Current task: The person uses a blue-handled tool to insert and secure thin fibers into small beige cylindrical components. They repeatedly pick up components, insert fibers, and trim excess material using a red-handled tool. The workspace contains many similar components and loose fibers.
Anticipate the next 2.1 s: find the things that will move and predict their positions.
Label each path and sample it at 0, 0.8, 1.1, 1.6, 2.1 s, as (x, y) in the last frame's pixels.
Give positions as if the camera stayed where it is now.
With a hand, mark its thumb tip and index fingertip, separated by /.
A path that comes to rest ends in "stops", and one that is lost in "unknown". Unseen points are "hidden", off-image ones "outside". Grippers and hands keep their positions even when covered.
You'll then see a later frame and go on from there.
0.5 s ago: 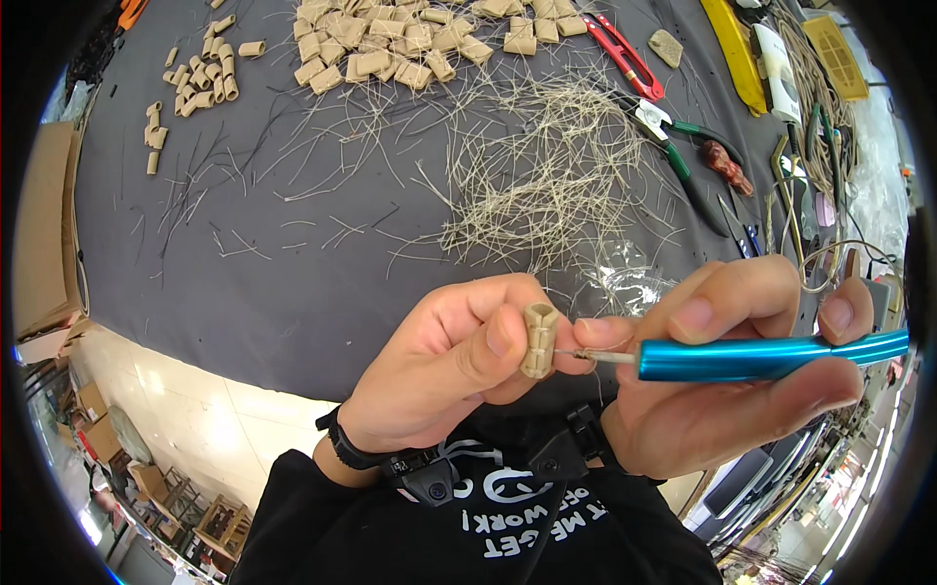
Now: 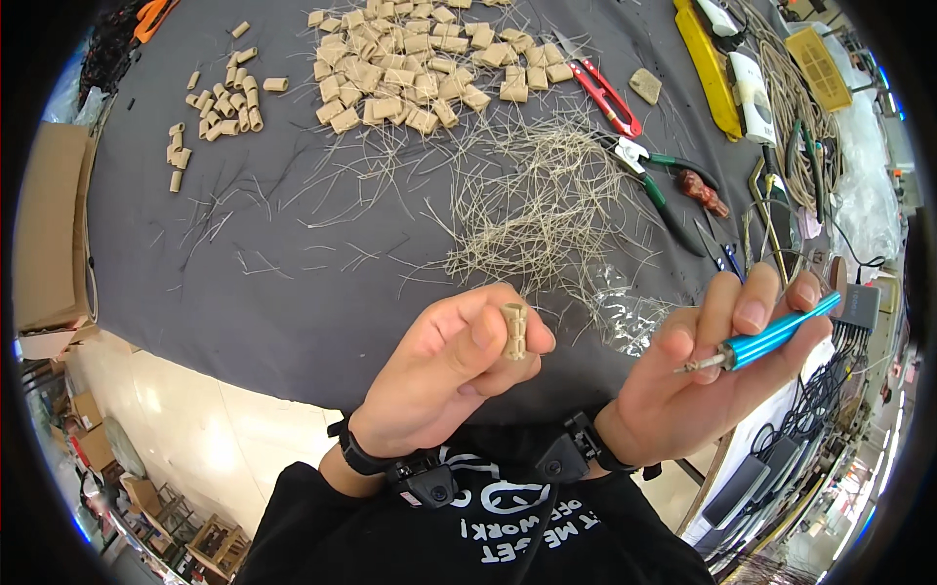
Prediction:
blue-handled soldering tool: (764, 341) (797, 272) (763, 191) (729, 120) (660, 129)
small beige cylindrical component: (514, 332) (221, 151) (171, 227) stops
left hand: (483, 308)/(538, 351) (194, 211)/(155, 160) (281, 294)/(277, 248) (307, 350)/(316, 339) (308, 351)/(317, 345)
right hand: (825, 331)/(803, 280) (827, 276)/(816, 248) (799, 199)/(781, 164) (757, 117)/(741, 105) (659, 122)/(659, 114)

